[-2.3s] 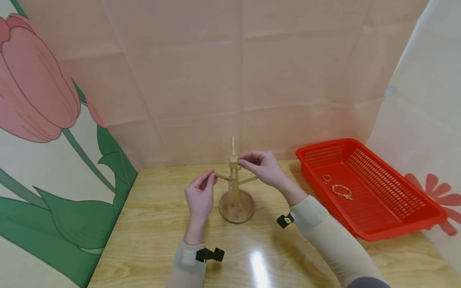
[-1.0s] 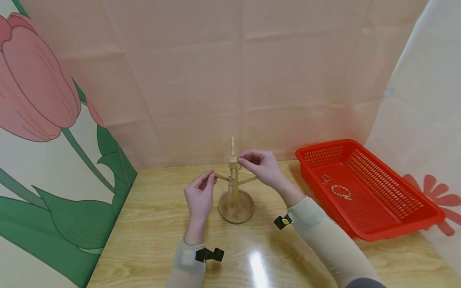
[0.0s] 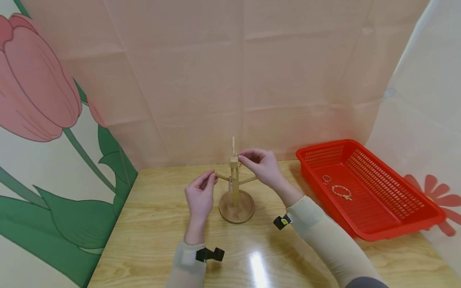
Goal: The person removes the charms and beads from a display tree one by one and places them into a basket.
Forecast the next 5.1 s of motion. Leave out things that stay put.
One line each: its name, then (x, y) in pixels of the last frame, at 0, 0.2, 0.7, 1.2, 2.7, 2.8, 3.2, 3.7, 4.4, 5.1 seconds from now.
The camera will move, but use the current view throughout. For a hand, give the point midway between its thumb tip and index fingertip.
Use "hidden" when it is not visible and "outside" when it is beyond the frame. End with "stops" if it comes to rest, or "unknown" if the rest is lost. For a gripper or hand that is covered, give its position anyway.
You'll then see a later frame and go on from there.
pink bead bracelet with charm: (235, 162) (235, 161) (234, 160) (233, 159) (233, 153) (233, 152) (234, 149) (234, 146) (234, 143) (237, 142)
right hand: (247, 158) (246, 157) (246, 155) (245, 156) (245, 146) (245, 145) (245, 143) (244, 139) stops

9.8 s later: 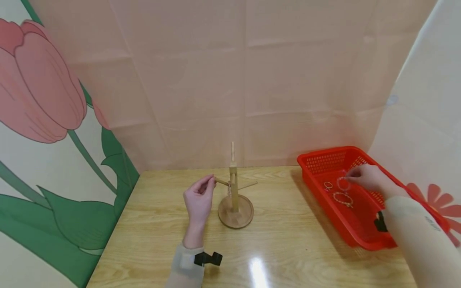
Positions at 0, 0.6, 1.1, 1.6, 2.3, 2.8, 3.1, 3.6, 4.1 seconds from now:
left hand: (222, 177) (222, 177) (222, 177) (222, 177) (224, 178) (225, 179) (225, 179) (226, 180) (230, 183)

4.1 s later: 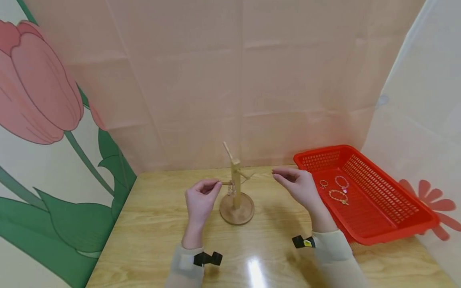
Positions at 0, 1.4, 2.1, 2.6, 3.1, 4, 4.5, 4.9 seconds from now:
wooden display tree: (236, 188) (245, 184) stops
pale peach bead bracelet: (231, 190) (231, 190) (231, 190) (245, 189) stops
left hand: (229, 183) (247, 189) (227, 153) (231, 153) stops
right hand: (282, 174) (267, 184) (257, 186) stops

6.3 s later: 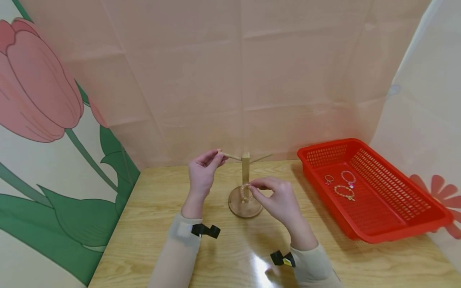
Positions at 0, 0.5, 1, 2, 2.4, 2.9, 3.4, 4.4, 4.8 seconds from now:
pale peach bead bracelet: (246, 192) (247, 192) (249, 193) (258, 189) (265, 185) (280, 183) (311, 181) (352, 191) (355, 202)
right hand: (259, 187) (260, 188) (262, 187) (272, 183) (277, 180) (294, 178) (323, 177) (363, 188) (367, 200)

